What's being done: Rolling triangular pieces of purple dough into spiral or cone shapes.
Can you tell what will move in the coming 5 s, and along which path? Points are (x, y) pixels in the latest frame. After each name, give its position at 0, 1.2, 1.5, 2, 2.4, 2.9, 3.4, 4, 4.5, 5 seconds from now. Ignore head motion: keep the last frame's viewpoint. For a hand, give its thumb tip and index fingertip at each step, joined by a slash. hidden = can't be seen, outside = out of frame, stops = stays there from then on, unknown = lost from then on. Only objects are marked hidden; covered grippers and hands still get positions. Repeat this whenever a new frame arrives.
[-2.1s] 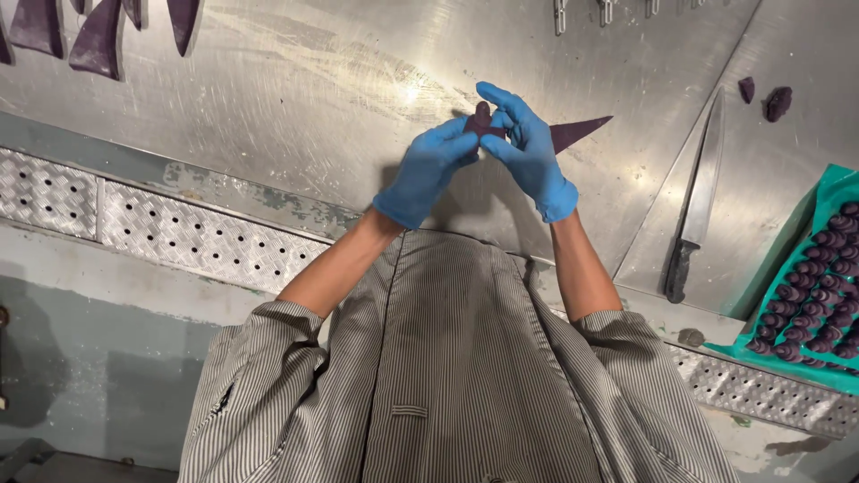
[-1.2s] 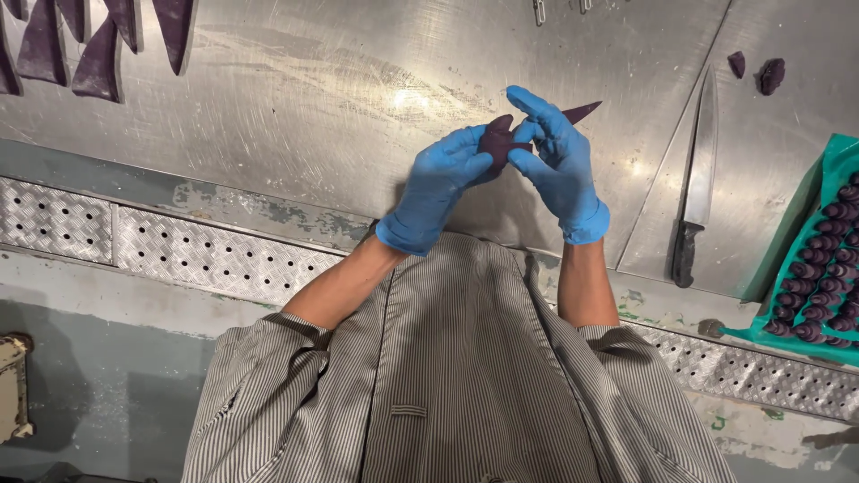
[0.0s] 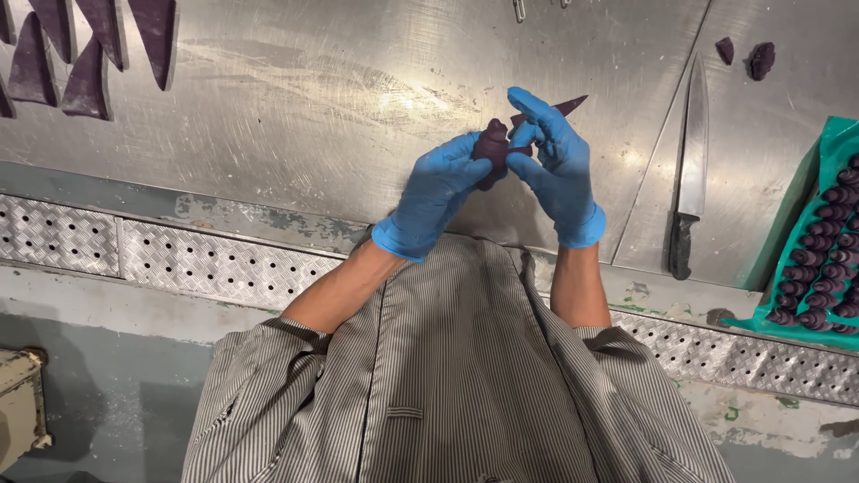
purple dough roll: (493, 149) (521, 156) (517, 156) (522, 161) (531, 165) (539, 181) (566, 218) (689, 318) (682, 315) hidden
purple dough piece: (564, 107) (564, 107) (564, 107) (564, 107) (564, 107) (564, 107) (564, 107) (564, 107) (480, 166) (615, 156)
left hand: (484, 163)/(499, 144) (507, 175)/(529, 155) (501, 178)/(518, 140) (502, 171)/(521, 149) (523, 183)/(539, 152) (533, 190)/(546, 159) (562, 212)/(574, 191) (366, 103)/(349, 62) (326, 126)/(319, 104) (395, 124)/(395, 90)
right hand: (504, 164)/(518, 95) (528, 171)/(553, 109) (529, 176)/(551, 114) (533, 179)/(563, 120) (546, 183)/(570, 122) (561, 195)/(582, 135) (574, 244)/(587, 190) (691, 320)/(674, 321) (707, 308)/(698, 312) (767, 298)/(770, 301)

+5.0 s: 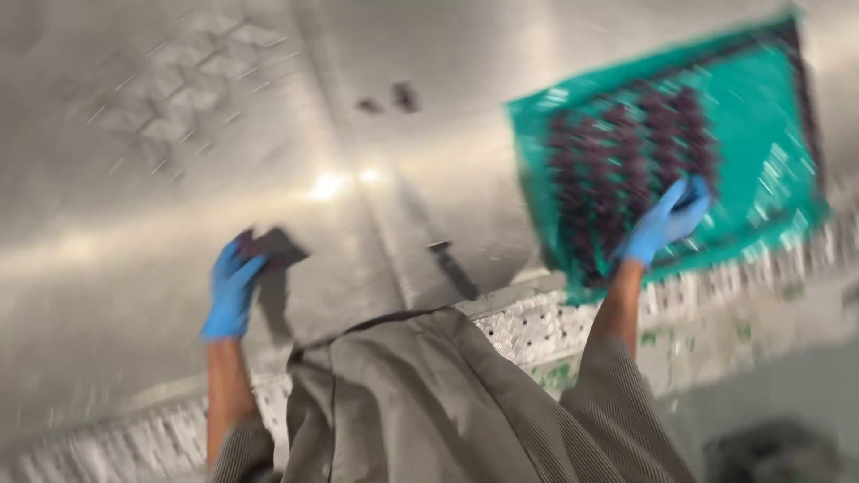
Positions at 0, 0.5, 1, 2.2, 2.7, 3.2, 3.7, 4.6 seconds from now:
purple dough piece: (274, 248) (229, 269) (202, 249) (187, 203) (222, 197) (187, 219) (183, 229) (180, 228)
left hand: (261, 258)/(250, 232) (299, 264)/(287, 235) (289, 257)/(267, 247) (331, 257)/(294, 231) (327, 260)/(292, 230) (267, 251)/(256, 244) (255, 253)/(248, 255) (265, 257)/(260, 251)
right hand: (681, 180)/(689, 179) (304, 223)/(296, 234) (263, 219)/(260, 215) (183, 115)/(185, 126) unknown

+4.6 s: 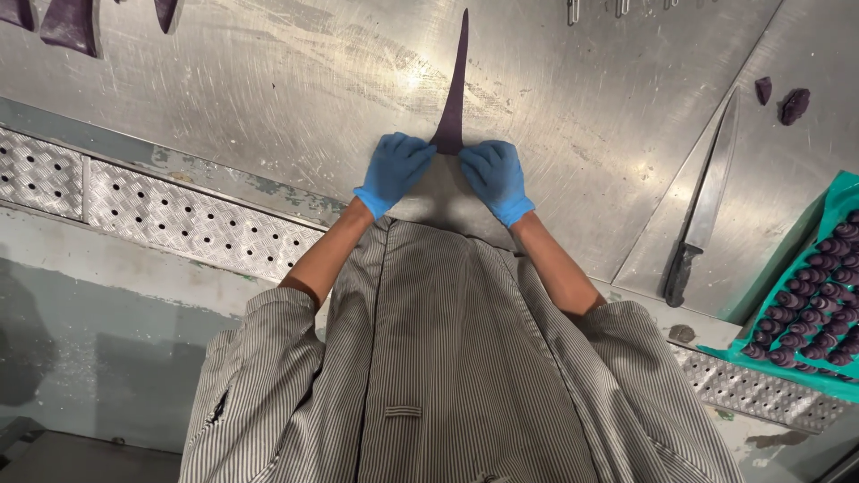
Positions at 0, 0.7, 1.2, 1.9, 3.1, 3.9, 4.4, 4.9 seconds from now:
purple dough piece: (454, 107) (451, 105) (452, 102) (456, 102) (457, 105) (457, 105) (463, 104) (494, 132)
left hand: (428, 160)/(429, 150) (439, 151)/(436, 143) (437, 142)/(431, 136) (441, 144)/(440, 134) (447, 139)/(446, 124) (453, 132)/(453, 114) (464, 118)/(470, 99) (482, 137)/(499, 127)
right hand: (465, 166)/(465, 153) (450, 154)/(459, 149) (451, 144)/(462, 140) (454, 144)/(458, 136) (451, 139)/(455, 127) (457, 132)/(461, 117) (458, 119)/(471, 104) (508, 136)/(514, 88)

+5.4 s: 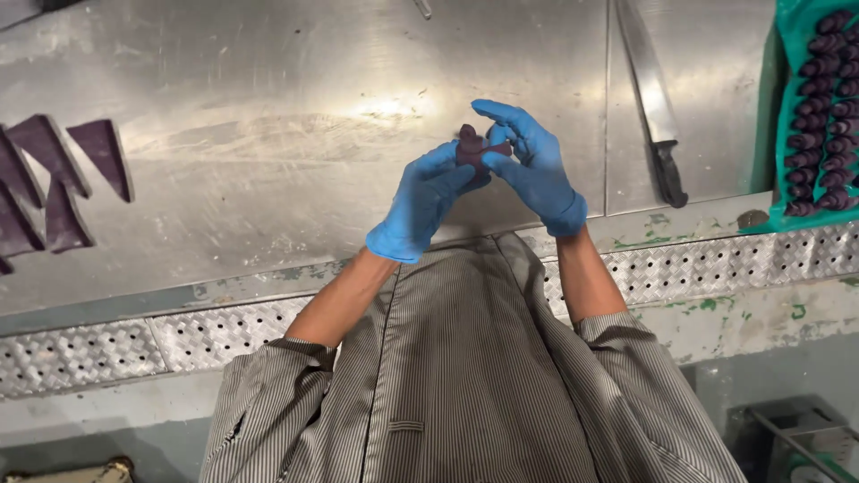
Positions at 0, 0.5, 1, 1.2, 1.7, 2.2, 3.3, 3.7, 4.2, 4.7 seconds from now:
purple dough piece: (474, 149) (542, 181) (609, 194) (622, 198) (639, 197) (646, 195) (672, 186) (677, 185) (683, 187) (710, 187)
left hand: (464, 169)/(481, 148) (530, 199)/(540, 166) (592, 208)/(600, 178) (607, 208)/(612, 175) (628, 212)/(633, 181) (632, 210)/(636, 182) (657, 201)/(656, 174) (663, 199)/(662, 170) (663, 200)/(663, 169) (696, 194)/(703, 163)
right hand: (488, 163)/(483, 108) (550, 195)/(561, 138) (617, 205)/(635, 151) (634, 208)/(650, 155) (653, 208)/(675, 157) (658, 212)/(685, 160) (695, 196)/(724, 151) (698, 195)/(724, 152) (709, 197)/(730, 154) (721, 202)/(712, 164)

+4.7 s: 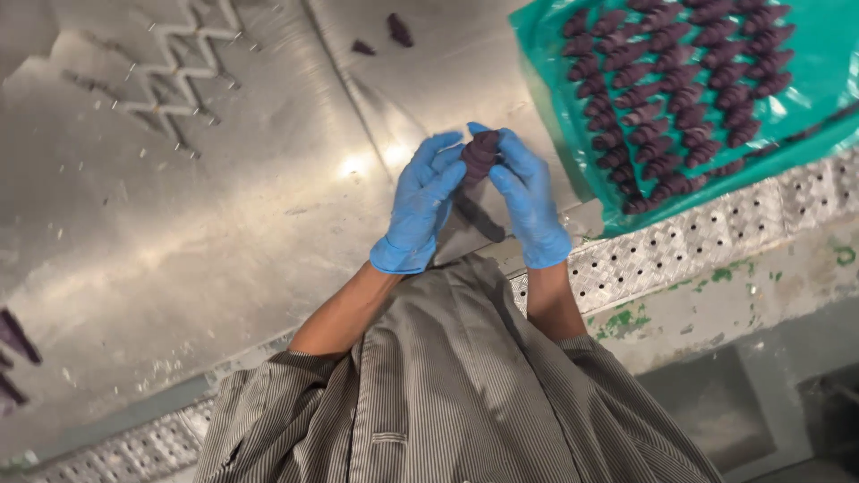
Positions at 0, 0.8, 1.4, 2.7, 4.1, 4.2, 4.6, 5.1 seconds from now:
purple dough piece: (479, 156) (681, 158) (676, 158) hidden hidden hidden hidden hidden
purple dough triangle: hidden hidden hidden (108, 321) (244, 262) (251, 262) (274, 251) (266, 237)
purple dough triangle: hidden hidden hidden hidden (302, 243) (307, 243) (325, 226) (363, 146)
left hand: (460, 168)/(462, 135) (413, 192)/(415, 178) (390, 205)/(401, 204) (187, 265)/(169, 243) (266, 257)/(264, 249) (274, 255)/(272, 248) (272, 250)/(274, 244) (260, 251)/(262, 248)
right hand: (490, 168)/(482, 130) (693, 154)/(677, 158) (682, 147)/(676, 167) (288, 185)/(291, 182) (267, 259)/(265, 241) (273, 261)/(269, 246) (307, 221)/(305, 226) (359, 149)/(345, 148)

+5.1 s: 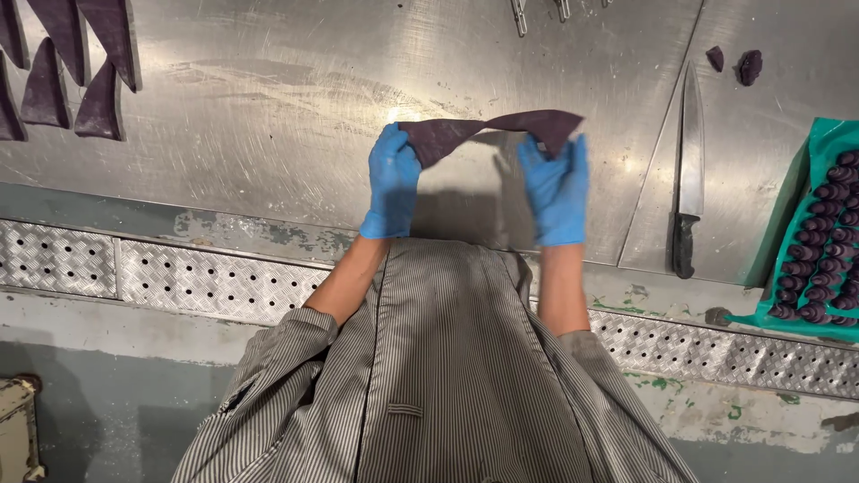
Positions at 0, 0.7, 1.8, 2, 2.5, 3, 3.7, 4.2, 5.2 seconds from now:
purple dough triangle: (434, 138) (434, 145) (428, 135) (428, 125) (432, 107) (432, 99) (426, 124) (423, 123) (421, 119)
left hand: (409, 144)/(413, 143) (431, 157)/(425, 133) (461, 212)/(441, 166) (462, 212)/(442, 168) (465, 213)/(445, 169) (467, 210)/(447, 163) (404, 175)/(412, 167) (413, 161)/(407, 158) (415, 168)/(416, 162)
right hand: (580, 137)/(557, 123) (463, 154)/(431, 165) (428, 119)/(419, 117) (428, 94)/(418, 95) (433, 25)/(420, 31) outside/(421, 1) (452, 177)/(446, 160) (441, 169)/(440, 160) (441, 170)/(435, 153)

